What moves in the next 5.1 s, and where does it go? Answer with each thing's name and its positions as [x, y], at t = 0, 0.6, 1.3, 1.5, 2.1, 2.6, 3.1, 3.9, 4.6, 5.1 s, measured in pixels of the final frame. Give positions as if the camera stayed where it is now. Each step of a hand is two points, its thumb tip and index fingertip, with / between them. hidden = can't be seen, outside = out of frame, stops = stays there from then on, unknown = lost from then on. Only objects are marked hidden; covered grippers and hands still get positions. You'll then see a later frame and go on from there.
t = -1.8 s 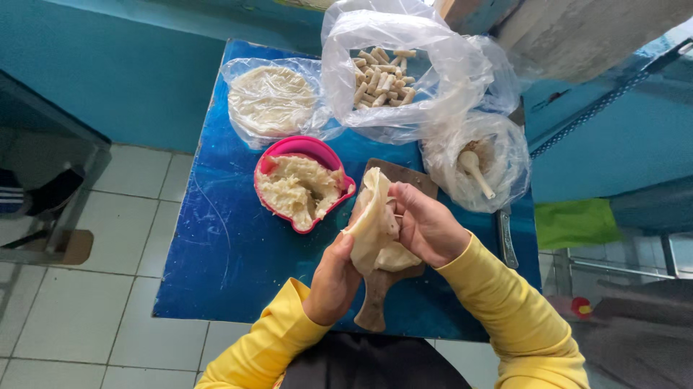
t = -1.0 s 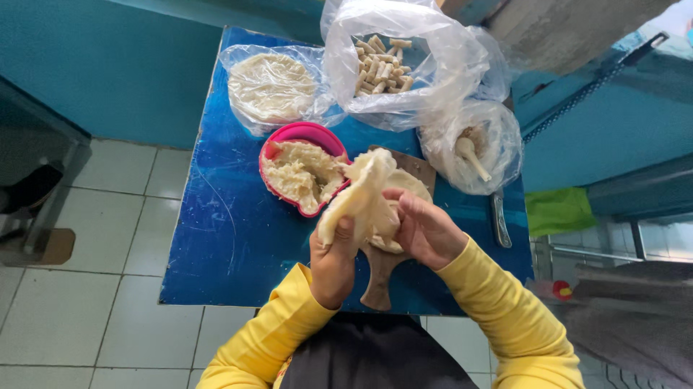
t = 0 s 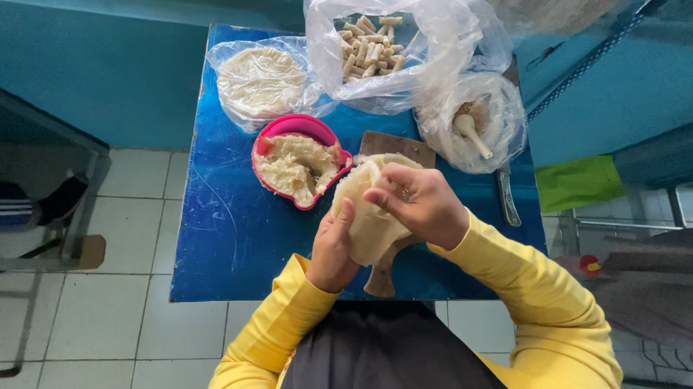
stack of thin round pastry wrappers: [366, 214] [359, 207] [352, 207] [349, 212] [355, 205] [360, 207] [351, 206] [356, 211] [332, 202] [333, 204]
small torn scrap of pastry wrapper: hidden hidden hidden hidden hidden hidden hidden hidden [395, 203] [383, 213]
left hand: [345, 198]/[368, 177] [334, 204]/[355, 181] [372, 216]/[356, 188] [373, 217]/[358, 202] [369, 209]/[352, 197] [356, 206]/[356, 200] [336, 206]/[333, 195] [342, 207]/[340, 198] [303, 200]/[302, 183] [310, 202]/[311, 186]
right hand: [374, 198]/[377, 196] [372, 196]/[382, 186] [371, 203]/[372, 188] [382, 206]/[379, 192] [377, 216]/[376, 199] [382, 211]/[389, 199] [372, 210]/[377, 204] [371, 211]/[376, 201] [398, 206]/[387, 189] [369, 226]/[371, 204]

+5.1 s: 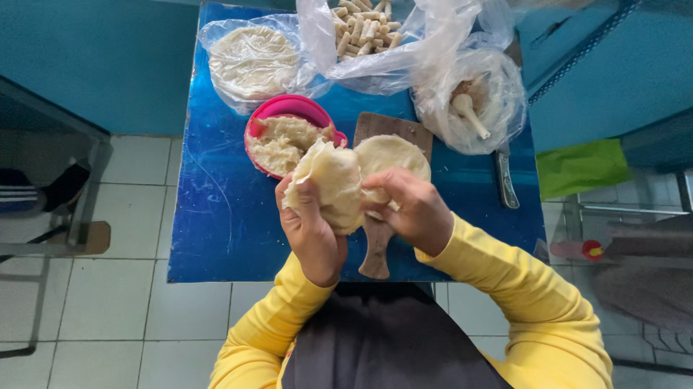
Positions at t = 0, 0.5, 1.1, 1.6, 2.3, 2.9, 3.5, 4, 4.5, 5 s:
stack of thin round pastry wrappers: [328, 187] [366, 212] [357, 205] [359, 204] [361, 206] [350, 198] [374, 194] [366, 181] [378, 197] [377, 184]
small torn scrap of pastry wrapper: [379, 197] [400, 203] hidden hidden hidden [484, 15] [480, 23] stops
left hand: [305, 185]/[306, 170] [344, 179]/[351, 167] [369, 226]/[333, 149] [373, 227]/[335, 148] [368, 225]/[336, 148] [320, 200]/[342, 172] [335, 188]/[366, 169] [331, 183]/[361, 160] [325, 181]/[376, 169] [362, 207]/[368, 185]
right hand: [365, 210]/[367, 187] [411, 192]/[389, 182] [382, 206]/[384, 195] [380, 210]/[384, 200] [392, 207]/[388, 192] [469, 15]/outside outside/[495, 4] [471, 58]/[476, 58] [397, 189]/[378, 148] [375, 186]/[388, 176]

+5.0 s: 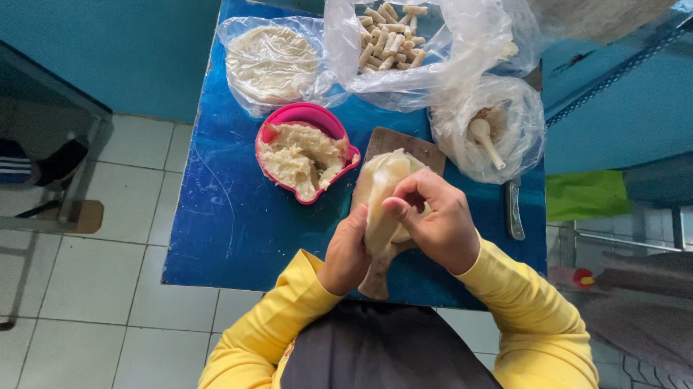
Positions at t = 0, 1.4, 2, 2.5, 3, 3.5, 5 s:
stack of thin round pastry wrappers: [384, 200] [381, 218] [360, 213] [359, 204] [371, 198] [298, 183] [283, 189]
single thin round pastry wrapper: hidden hidden hidden hidden hidden [502, 186] [407, 184]
left hand: [366, 220]/[374, 197] [363, 225]/[361, 215] [339, 208]/[354, 177] [323, 196]/[353, 174] [327, 185]/[368, 172] [245, 184]/[283, 159] [230, 188]/[266, 162]
right hand: [384, 203]/[397, 195] [403, 208]/[398, 206] [408, 202]/[375, 199] [412, 208]/[388, 195] [430, 183]/[421, 183] [485, 161]/[484, 159] [409, 186]/[396, 151]

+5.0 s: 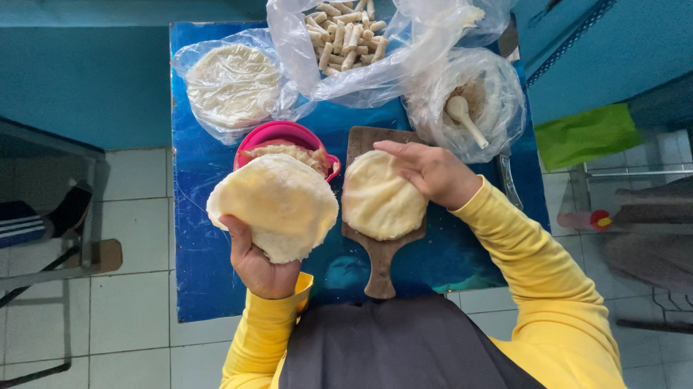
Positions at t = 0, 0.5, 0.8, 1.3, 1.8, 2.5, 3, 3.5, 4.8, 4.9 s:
stack of thin round pastry wrappers: [274, 205] [279, 201] [288, 193] [335, 103] [357, 118] [382, 135] [374, 136] [374, 142] [366, 129] [367, 129]
single thin round pastry wrapper: [382, 196] [383, 199] [391, 212] stops
left hand: [222, 218]/[252, 182] [226, 209]/[259, 174] [226, 185]/[267, 155] [275, 81]/[323, 62] [309, 108]/[360, 87] [356, 128]/[387, 112] [364, 141]/[391, 127] [359, 140]/[386, 127] [343, 138]/[362, 121] [350, 148]/[370, 120]
right hand: [399, 174]/[379, 143] [383, 169]/[376, 161] [363, 168]/[366, 168] [372, 210]/[356, 181] [368, 170]/[370, 159] [411, 118]/[400, 113] [382, 154]/[378, 124] [387, 150]/[381, 132] [375, 175]/[374, 160] [373, 183]/[377, 160]

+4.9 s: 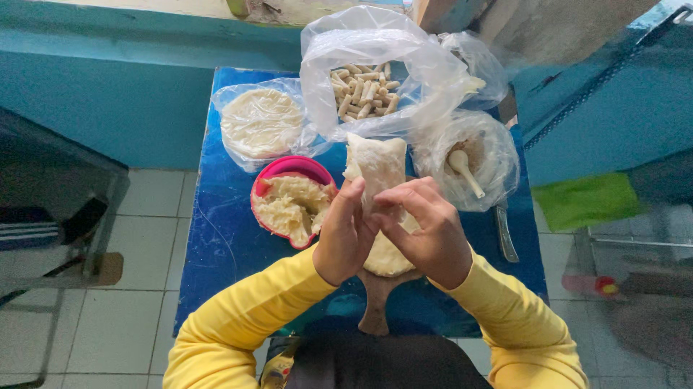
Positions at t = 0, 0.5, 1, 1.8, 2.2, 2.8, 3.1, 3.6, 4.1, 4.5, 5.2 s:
stack of thin round pastry wrappers: [376, 171] [380, 170] [389, 175] [388, 174] [384, 178] [380, 185] [380, 204] [369, 212] [377, 223] [366, 225] [353, 237]
left hand: [358, 187]/[379, 164] [366, 196]/[385, 165] [383, 214]/[396, 188] [378, 208]/[387, 163] [378, 208]/[370, 148] [377, 220]/[368, 150] [372, 236]/[358, 164] [372, 231]/[344, 178] [375, 246]/[354, 185] [354, 228]/[328, 183] [340, 239]/[351, 214]
right hand: [376, 219]/[382, 199] [386, 212]/[387, 195] [393, 207]/[395, 196] [392, 210]/[400, 197] [396, 201]/[401, 194] [385, 204]/[394, 187] [398, 202]/[398, 198] [388, 226]/[390, 211] [395, 227]/[391, 218] [397, 232]/[388, 222] [378, 251]/[384, 208]

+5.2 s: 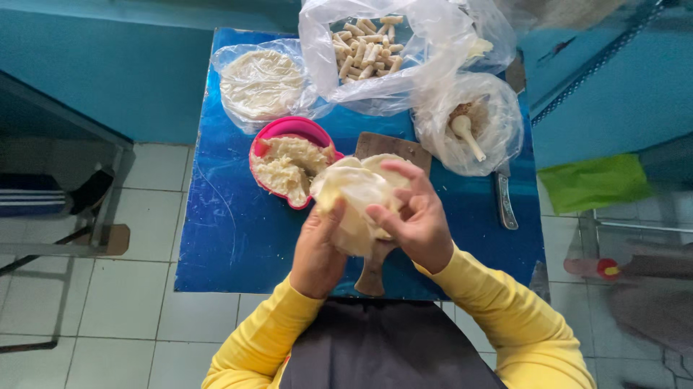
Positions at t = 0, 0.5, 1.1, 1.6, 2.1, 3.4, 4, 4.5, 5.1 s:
stack of thin round pastry wrappers: [352, 203] [360, 203] [341, 212] [293, 195] [253, 199] [335, 194] [351, 198] [361, 200] [365, 199]
single thin round pastry wrapper: hidden hidden [378, 208] [430, 178] [387, 213] [391, 181] stops
left hand: [338, 204]/[351, 181] [347, 221]/[346, 198] [328, 201]/[336, 179] [257, 203]/[280, 175] [218, 216]/[238, 186] [295, 214]/[339, 175] [364, 233]/[341, 177] [362, 231]/[356, 182] [372, 234]/[364, 184]
right hand: [376, 217]/[384, 174] [395, 203]/[377, 186] [407, 177]/[408, 179] [479, 144]/[472, 148] [405, 166]/[401, 164] [353, 239]/[350, 227] [368, 227]/[365, 221] [371, 230]/[369, 227] [378, 233]/[381, 193]

